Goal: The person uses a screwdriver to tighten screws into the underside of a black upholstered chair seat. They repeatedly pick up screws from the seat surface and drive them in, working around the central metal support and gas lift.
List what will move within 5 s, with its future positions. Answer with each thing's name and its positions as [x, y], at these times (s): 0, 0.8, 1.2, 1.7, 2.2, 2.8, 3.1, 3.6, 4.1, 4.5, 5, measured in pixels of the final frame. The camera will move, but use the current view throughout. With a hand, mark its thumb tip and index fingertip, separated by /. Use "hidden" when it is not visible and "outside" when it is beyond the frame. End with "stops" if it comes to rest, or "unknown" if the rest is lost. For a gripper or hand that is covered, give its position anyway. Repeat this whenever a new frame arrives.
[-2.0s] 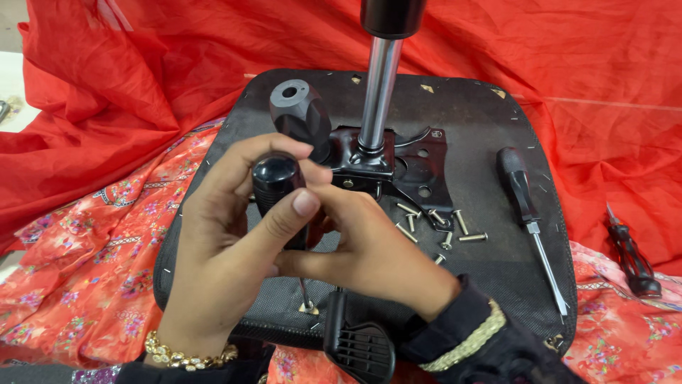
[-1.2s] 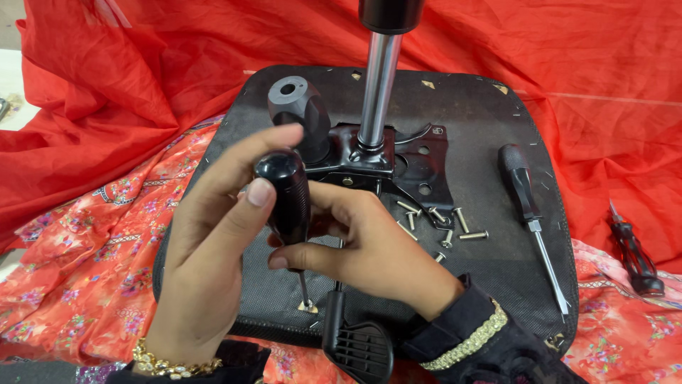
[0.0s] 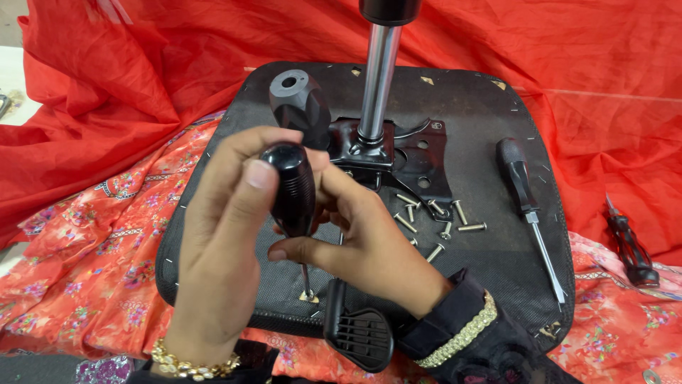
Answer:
screwdriver with glossy black ribbed handle: [294, 211] [293, 217] [288, 219] [285, 216] [288, 219] [286, 214] [276, 216] [303, 214] [298, 211] [299, 214] [304, 214]
left hand: [264, 167]/[292, 142] [306, 187]/[303, 151] [314, 202]/[300, 162] [315, 215]/[297, 159] [296, 202]/[271, 159] [272, 199]/[268, 159] [284, 191]/[287, 152] [294, 197]/[305, 139] [302, 197]/[288, 133] [316, 208]/[299, 143] [266, 192]/[292, 145]
right hand: [277, 258]/[275, 168] [269, 260]/[272, 190] [273, 250]/[282, 189] [273, 255]/[264, 190] [270, 267]/[271, 217] [271, 264]/[257, 212] [271, 262]/[264, 223] [290, 248]/[269, 196] [290, 243]/[267, 190] [279, 244]/[287, 183] [284, 246]/[278, 203]

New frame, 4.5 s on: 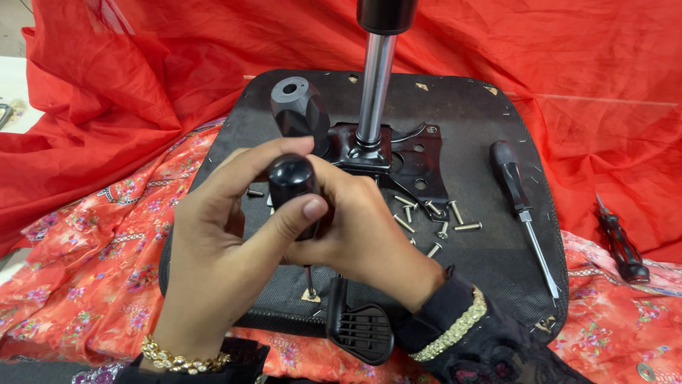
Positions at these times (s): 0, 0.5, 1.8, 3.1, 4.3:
screwdriver with glossy black ribbed handle: [298, 213] [303, 213] [309, 209] [537, 220] [596, 206]
left hand: [316, 207]/[298, 143] [267, 191]/[291, 145] [308, 255]/[309, 215] [404, 252]/[410, 233] [453, 236]/[444, 228]
right hand: [279, 244]/[285, 183] [283, 244]/[277, 202] [277, 217]/[312, 139] [604, 182]/[592, 189] [658, 163]/[643, 170]

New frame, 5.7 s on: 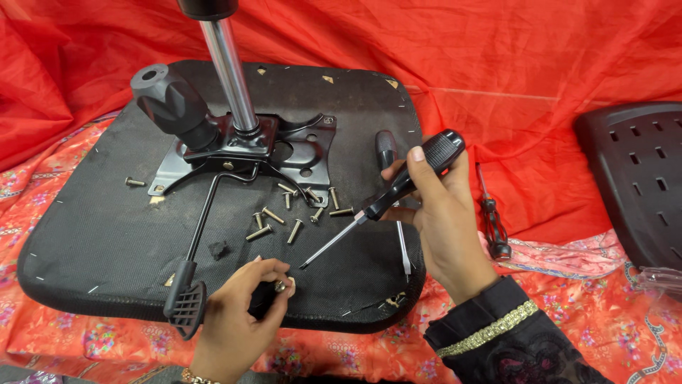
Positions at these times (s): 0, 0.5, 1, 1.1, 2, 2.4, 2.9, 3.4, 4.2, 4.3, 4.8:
screwdriver with glossy black ribbed handle: [396, 189] [370, 188] [328, 195] [325, 193] [318, 192] [313, 193] [290, 195] [279, 198] [243, 202] [231, 202] [257, 201]
silver screw: [280, 286] [282, 284] [291, 289] [289, 285] [283, 284] [282, 283] [267, 284] [265, 287] [233, 294] [224, 293] [242, 294]
left hand: [283, 292]/[282, 270] [284, 284]/[277, 274] [295, 294]/[287, 284] [293, 292]/[284, 281] [287, 288]/[276, 276] [287, 287]/[278, 277] [290, 288]/[280, 278] [292, 300]/[291, 271] [269, 265]/[281, 227] [249, 248]/[271, 213] [276, 235]/[267, 180]
right hand: [418, 151]/[423, 151] [368, 182]/[394, 127] [313, 195]/[336, 122] [313, 193]/[342, 119] [302, 188]/[339, 111] [297, 194]/[333, 111] [274, 210]/[291, 113] [247, 218]/[288, 83] [243, 206]/[238, 112] [229, 209]/[218, 116] [217, 228]/[235, 119]

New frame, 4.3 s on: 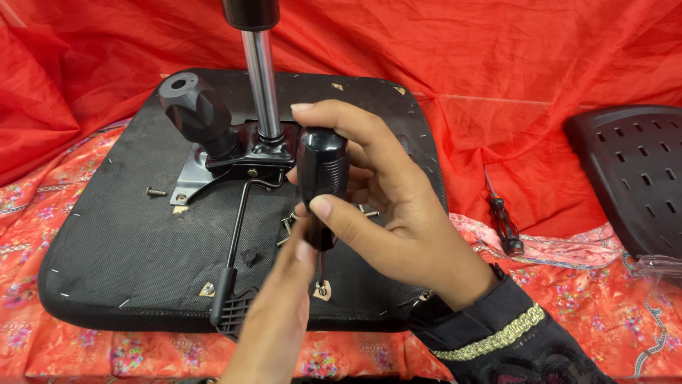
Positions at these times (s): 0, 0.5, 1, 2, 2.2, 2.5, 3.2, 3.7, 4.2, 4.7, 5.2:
screwdriver with glossy black ribbed handle: [322, 197] [333, 197] [332, 197] [338, 200] [334, 198] [346, 198] [339, 193] [358, 199] [363, 189] [366, 189] [370, 186]
left hand: [301, 247]/[313, 212] [344, 232]/[330, 177] [334, 241]/[327, 180] [343, 241]/[335, 208] [334, 234]/[330, 186] [343, 268]/[320, 203] [318, 276]/[313, 277] [329, 277]/[329, 262] [324, 287]/[323, 283] [330, 256]/[329, 201] [326, 283]/[335, 273]
right hand: [319, 204]/[310, 112] [304, 223]/[327, 115] [304, 225]/[329, 136] [306, 236]/[318, 162] [320, 231]/[306, 160] [313, 217]/[320, 159] [333, 210]/[320, 151] [310, 223]/[335, 155] [341, 196]/[342, 138] [352, 194]/[355, 141] [356, 196]/[362, 138]

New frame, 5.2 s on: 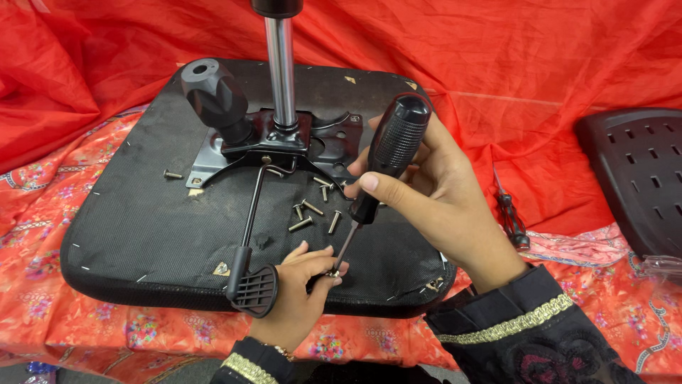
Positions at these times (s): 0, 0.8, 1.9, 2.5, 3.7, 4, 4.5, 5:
screwdriver with glossy black ribbed handle: [382, 174] [373, 182] [368, 183] [378, 178] [367, 181] [362, 185] [345, 177] [345, 178]
left hand: [334, 273]/[342, 263] [349, 290]/[343, 262] [336, 274]/[341, 259] [343, 277]/[336, 270] [330, 284]/[338, 240] [363, 272]/[340, 209] [347, 215]/[344, 157] [347, 219]/[343, 170]
right hand: [368, 183]/[374, 127] [356, 205]/[359, 122] [338, 197]/[350, 143] [345, 188]/[356, 137] [345, 211]/[361, 123] [328, 214]/[357, 144] [335, 183]/[339, 131] [323, 196]/[335, 133]

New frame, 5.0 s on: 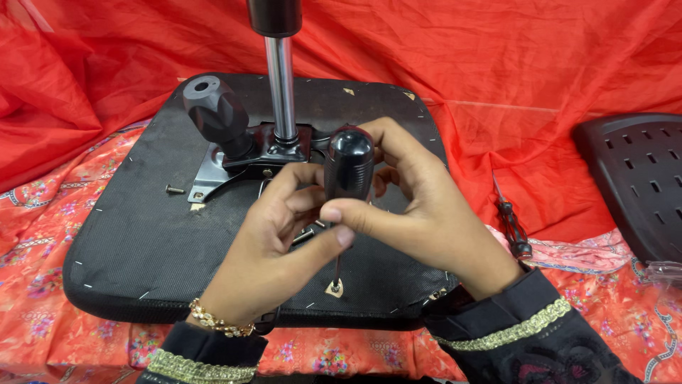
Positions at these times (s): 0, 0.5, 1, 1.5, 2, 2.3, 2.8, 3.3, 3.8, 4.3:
screwdriver with glossy black ribbed handle: [346, 192] [335, 199] [344, 207] [343, 206] [344, 203] [338, 206] [349, 214] [347, 210] [341, 207] [337, 206]
left hand: [348, 232]/[344, 183] [352, 243]/[335, 190] [352, 243]/[343, 193] [349, 243]/[351, 212] [337, 223]/[347, 206] [340, 237]/[336, 203] [340, 240]/[339, 200] [321, 221]/[337, 193] [315, 216]/[340, 192] [332, 240]/[336, 197]
right hand: [325, 211]/[335, 148] [327, 221]/[330, 147] [320, 234]/[324, 154] [346, 230]/[340, 149] [357, 209]/[351, 153] [323, 228]/[332, 145] [347, 245]/[337, 162] [355, 211]/[341, 152] [350, 203]/[338, 145] [327, 212]/[332, 145]

